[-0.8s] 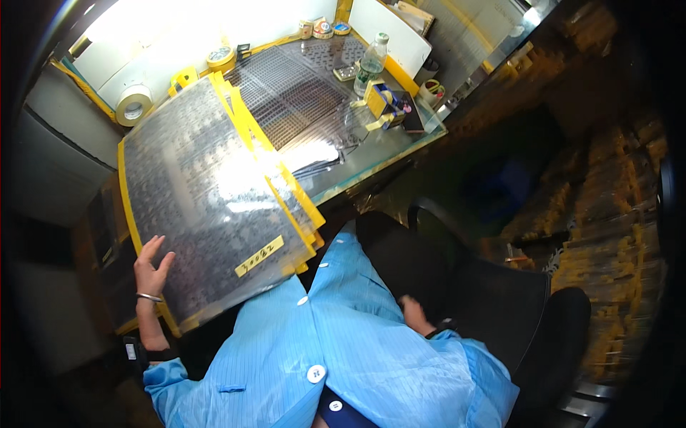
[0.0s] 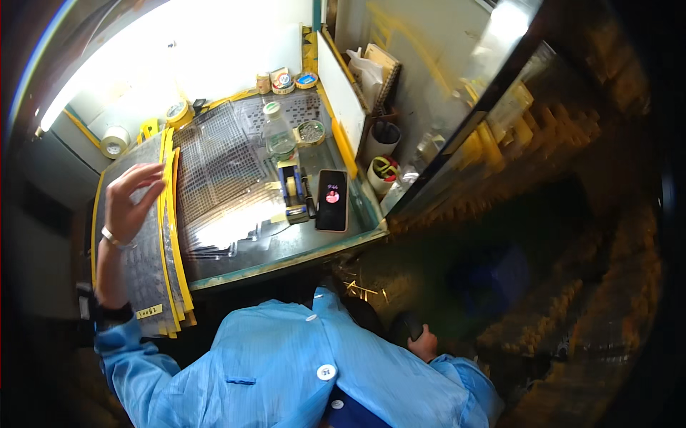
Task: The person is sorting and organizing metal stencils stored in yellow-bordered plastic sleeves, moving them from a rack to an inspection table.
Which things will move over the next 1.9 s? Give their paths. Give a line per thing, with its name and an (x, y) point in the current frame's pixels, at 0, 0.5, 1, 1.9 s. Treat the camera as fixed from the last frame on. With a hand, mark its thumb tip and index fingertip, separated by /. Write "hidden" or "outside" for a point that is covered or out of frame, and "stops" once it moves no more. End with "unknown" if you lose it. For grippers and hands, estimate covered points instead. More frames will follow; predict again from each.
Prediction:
black office chair: (391, 326) (492, 320) (523, 365) (555, 417)
left hand: (161, 185)/(162, 166) (333, 174)/(345, 149) (560, 233)/(566, 226) (590, 320)/(591, 325)
right hand: (410, 338)/(423, 328) (427, 336)/(440, 329) (426, 342)/(431, 338) (441, 342)/(437, 343)

